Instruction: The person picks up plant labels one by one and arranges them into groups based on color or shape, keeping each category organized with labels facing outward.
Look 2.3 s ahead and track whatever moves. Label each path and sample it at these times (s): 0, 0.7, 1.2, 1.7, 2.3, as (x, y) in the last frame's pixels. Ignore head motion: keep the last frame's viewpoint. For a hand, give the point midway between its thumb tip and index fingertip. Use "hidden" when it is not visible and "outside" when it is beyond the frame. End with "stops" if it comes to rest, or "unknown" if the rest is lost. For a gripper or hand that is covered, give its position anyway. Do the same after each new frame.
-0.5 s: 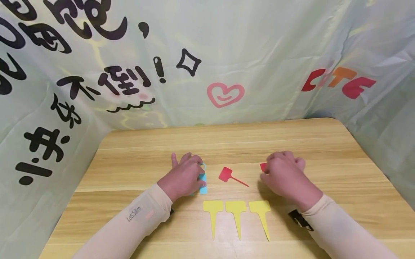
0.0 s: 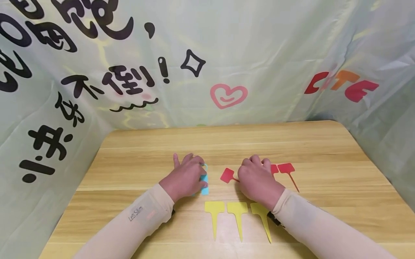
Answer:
red plant label: (229, 176) (234, 172) (288, 158) (303, 165) (303, 167)
right hand: (248, 184) (255, 182) (308, 177) (323, 180) (320, 181)

